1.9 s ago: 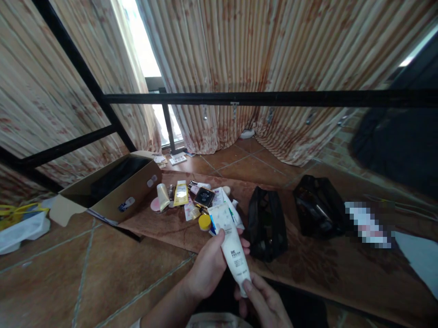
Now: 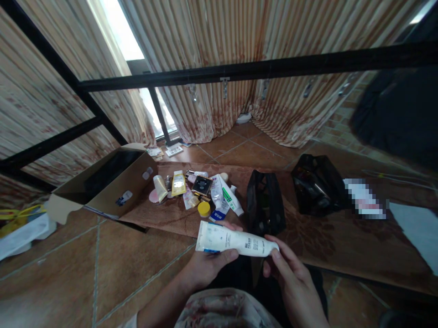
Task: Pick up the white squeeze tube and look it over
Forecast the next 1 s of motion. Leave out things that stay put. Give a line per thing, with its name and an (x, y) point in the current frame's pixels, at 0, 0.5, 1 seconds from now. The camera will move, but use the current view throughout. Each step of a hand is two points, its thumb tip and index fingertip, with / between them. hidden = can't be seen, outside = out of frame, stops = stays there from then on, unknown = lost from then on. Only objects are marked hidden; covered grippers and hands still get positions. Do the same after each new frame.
left hand: (239, 251)/(234, 233) (237, 252)/(233, 225) (227, 238)/(225, 223)
right hand: (274, 249)/(266, 238) (270, 253)/(260, 245) (268, 254)/(260, 272)

